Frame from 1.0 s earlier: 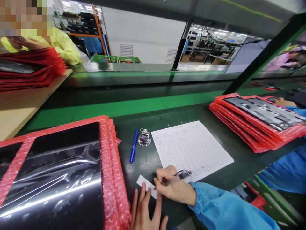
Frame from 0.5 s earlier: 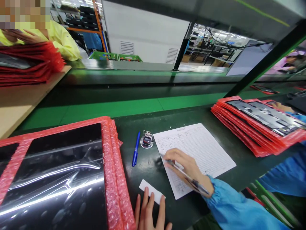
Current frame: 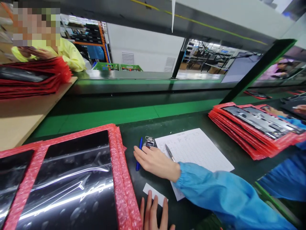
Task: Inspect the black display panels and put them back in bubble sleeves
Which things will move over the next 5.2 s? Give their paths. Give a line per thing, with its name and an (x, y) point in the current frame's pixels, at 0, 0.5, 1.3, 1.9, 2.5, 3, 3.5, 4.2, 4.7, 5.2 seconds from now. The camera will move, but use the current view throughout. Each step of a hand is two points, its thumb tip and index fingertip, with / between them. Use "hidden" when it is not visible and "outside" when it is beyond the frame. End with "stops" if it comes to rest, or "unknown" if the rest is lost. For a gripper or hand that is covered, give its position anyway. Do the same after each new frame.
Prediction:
blue marker pen: (139, 154) (182, 181) (178, 185) (177, 184) (178, 185) stops
right hand: (143, 158)/(140, 157) (158, 170)/(161, 173) (160, 188)/(171, 192) (160, 186)/(170, 190) (159, 187)/(170, 190) (158, 190)/(170, 192) stops

